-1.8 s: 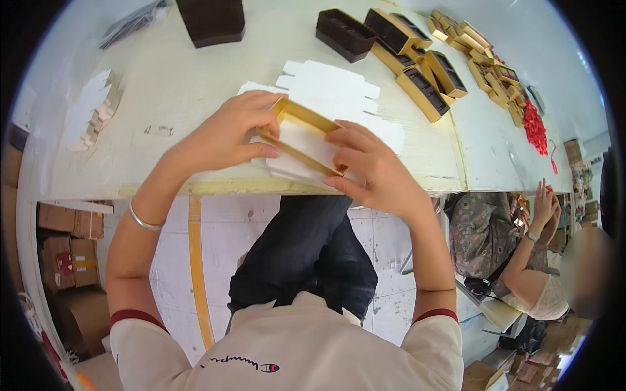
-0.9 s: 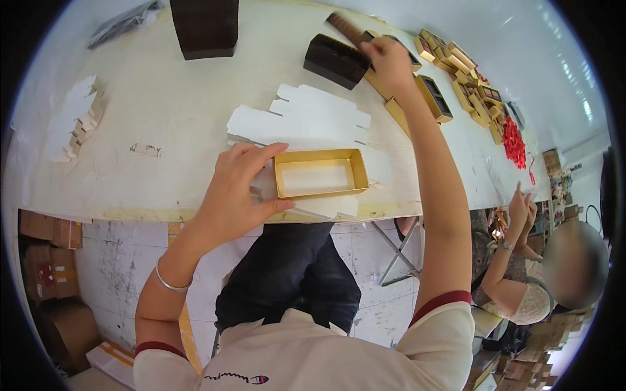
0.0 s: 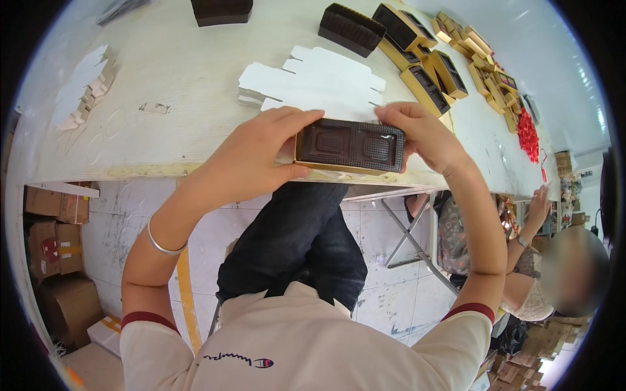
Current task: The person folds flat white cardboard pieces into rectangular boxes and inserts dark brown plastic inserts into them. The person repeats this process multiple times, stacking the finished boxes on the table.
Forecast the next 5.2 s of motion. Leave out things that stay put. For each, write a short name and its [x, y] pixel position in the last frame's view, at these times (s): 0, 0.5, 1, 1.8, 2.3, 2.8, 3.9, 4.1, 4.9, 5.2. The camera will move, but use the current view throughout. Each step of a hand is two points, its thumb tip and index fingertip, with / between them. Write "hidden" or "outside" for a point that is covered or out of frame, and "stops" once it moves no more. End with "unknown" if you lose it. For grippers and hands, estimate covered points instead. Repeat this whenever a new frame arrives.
gold cardboard box: [347, 150] [341, 154] [330, 143] [325, 137] [439, 75] [444, 82] stops
dark brown plastic insert: [350, 145] [345, 149] [333, 133] [327, 132] [443, 71] [448, 80] stops
white and gold folding cardboard box: [318, 98] [318, 98] [318, 98] [318, 98] [318, 98] [323, 112] [316, 96] [329, 92] [318, 132] [314, 123]
left hand: [301, 168]/[319, 110] [323, 190]/[330, 120] [327, 165]/[344, 125] [291, 150]/[325, 117] [276, 135]/[294, 87] [284, 155]/[284, 133] [298, 105]/[296, 101] [313, 103]/[313, 83] [330, 118]/[331, 76] [303, 162]/[305, 138]
right hand: [376, 109]/[374, 123] [375, 182]/[374, 152] [346, 181]/[346, 147] [327, 191]/[335, 139] [450, 101]/[452, 87] [355, 174]/[350, 145] [341, 105]/[336, 103] [351, 91]/[349, 92] [359, 175]/[355, 163] [332, 144]/[333, 128]

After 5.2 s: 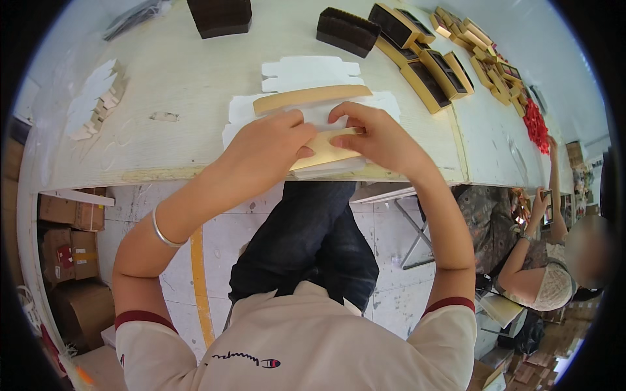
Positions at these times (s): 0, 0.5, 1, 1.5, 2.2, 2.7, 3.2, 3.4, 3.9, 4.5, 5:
white and gold folding cardboard box: [315, 122] [314, 121] [313, 113] [328, 138] [335, 141] [330, 137] [324, 142] [325, 139] [325, 126] [324, 128] [311, 128]
left hand: [307, 161]/[308, 138] [301, 171]/[302, 150] [292, 139]/[298, 125] [271, 151]/[310, 131] [318, 181]/[315, 169] [328, 183]/[325, 165] [327, 175]/[326, 174] [339, 174]/[331, 171] [333, 158]/[329, 146] [294, 161]/[298, 144] [281, 148]/[289, 139]
right hand: [335, 143]/[336, 127] [345, 155]/[341, 144] [337, 129]/[326, 120] [375, 138]/[359, 124] [337, 187]/[338, 171] [338, 173]/[347, 170] [368, 194]/[356, 165] [355, 197]/[348, 174] [340, 173]/[346, 159] [367, 132]/[364, 119] [380, 160]/[359, 136]

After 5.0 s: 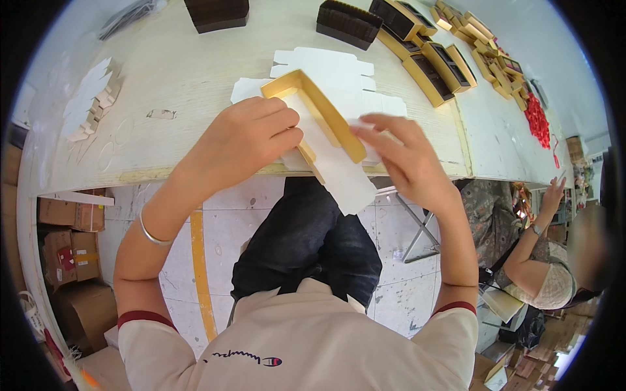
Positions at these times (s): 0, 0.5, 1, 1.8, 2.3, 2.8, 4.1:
white and gold folding cardboard box: [311, 122] [312, 120] [305, 116] [306, 112] [306, 113] [307, 113] [328, 116]
dark brown plastic insert: hidden hidden hidden hidden [349, 15] [349, 15] [375, 109]
left hand: [280, 144]/[289, 135] [310, 168]/[310, 155] [306, 159]/[308, 156] [311, 158]/[303, 149] [304, 159]/[300, 151] [308, 156]/[306, 149] [298, 151]/[301, 90]
right hand: [383, 154]/[361, 130] [334, 161]/[339, 150] [347, 188]/[331, 164] [325, 158]/[317, 145] [329, 136]/[326, 128] [313, 92]/[308, 85] [401, 97]/[415, 120]

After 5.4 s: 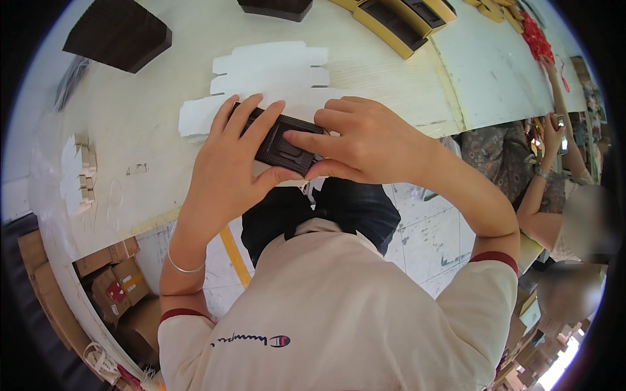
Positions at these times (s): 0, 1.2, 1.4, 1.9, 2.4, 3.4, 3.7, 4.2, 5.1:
white and gold folding cardboard box: [279, 145] [270, 145] [306, 114] [366, 37] stops
dark brown plastic insert: [280, 140] [271, 141] [307, 108] [369, 33] stops
white and gold folding cardboard box: [274, 101] [274, 101] [274, 101] [274, 101] [274, 101] [264, 114] [260, 111] [266, 102] [269, 145]
left hand: [290, 172]/[280, 107] [294, 183]/[289, 105] [251, 214]/[235, 111] unknown
right hand: [315, 178]/[300, 142] [290, 201]/[289, 135] [322, 155]/[330, 104] [353, 135]/[367, 103] [301, 181]/[304, 136] [319, 140]/[314, 125] [311, 146]/[299, 127] [294, 110]/[295, 107] [329, 183]/[309, 169]

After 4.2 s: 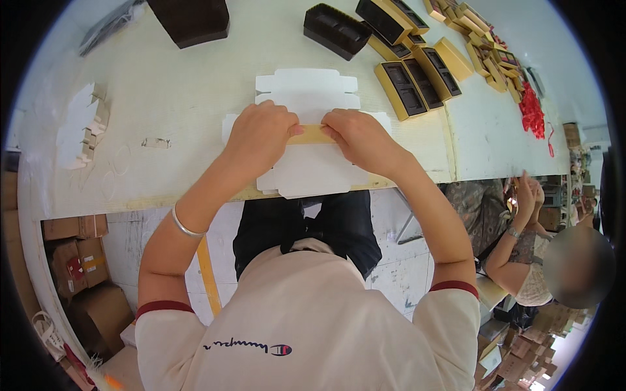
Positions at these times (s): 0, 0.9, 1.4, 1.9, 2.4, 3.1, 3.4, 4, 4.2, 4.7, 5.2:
white and gold folding cardboard box: [308, 119] [313, 157] [314, 138] [312, 134] [314, 130] [312, 157] [312, 154] [311, 150] [312, 145] [315, 136] [316, 138]
left hand: [295, 128]/[289, 128] [308, 126]/[317, 110] [307, 189]/[318, 164] [296, 163]/[299, 158] [278, 104]/[277, 84] [282, 201]/[300, 177] [291, 202]/[296, 180] [311, 189]/[304, 184] [310, 180]/[293, 186] [311, 173]/[314, 156] [301, 179]/[308, 168]
right hand: [329, 134]/[330, 131] [349, 201]/[339, 185] [331, 158]/[332, 138] [335, 177]/[334, 162] [335, 162]/[324, 153] [338, 196]/[326, 178] [317, 194]/[323, 186] [326, 218]/[315, 204] [317, 189]/[326, 176] [323, 188]/[325, 172] [327, 186]/[318, 176]

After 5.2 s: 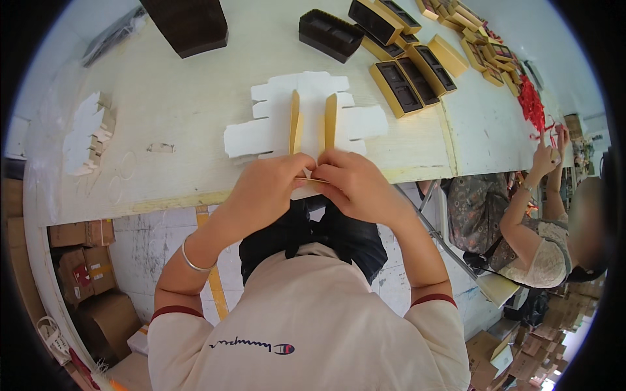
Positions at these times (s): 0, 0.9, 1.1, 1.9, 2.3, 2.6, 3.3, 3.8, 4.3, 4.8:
white and gold folding cardboard box: [313, 137] [322, 140] [315, 143] [311, 132] [312, 127] [311, 124] [317, 125] [310, 150] [311, 142] [324, 148]
dark brown plastic insert: hidden hidden hidden hidden hidden hidden [334, 29] [334, 29] [330, 27] [373, 129]
left hand: [302, 179]/[308, 168] [303, 178]/[312, 155] [294, 187]/[302, 173] [313, 174]/[314, 169] [317, 171]/[313, 153] [314, 161]/[314, 137] [318, 169]/[316, 159] [286, 170]/[303, 120] [292, 176]/[287, 116] [296, 171]/[301, 120]
right hand: [327, 185]/[318, 175] [353, 174]/[349, 156] [350, 187]/[336, 168] [344, 212]/[333, 196] [328, 146]/[335, 140] [329, 151]/[332, 135] [337, 170]/[331, 165] [359, 152]/[340, 140] [341, 47]/[348, 44] [407, 107]/[397, 123]

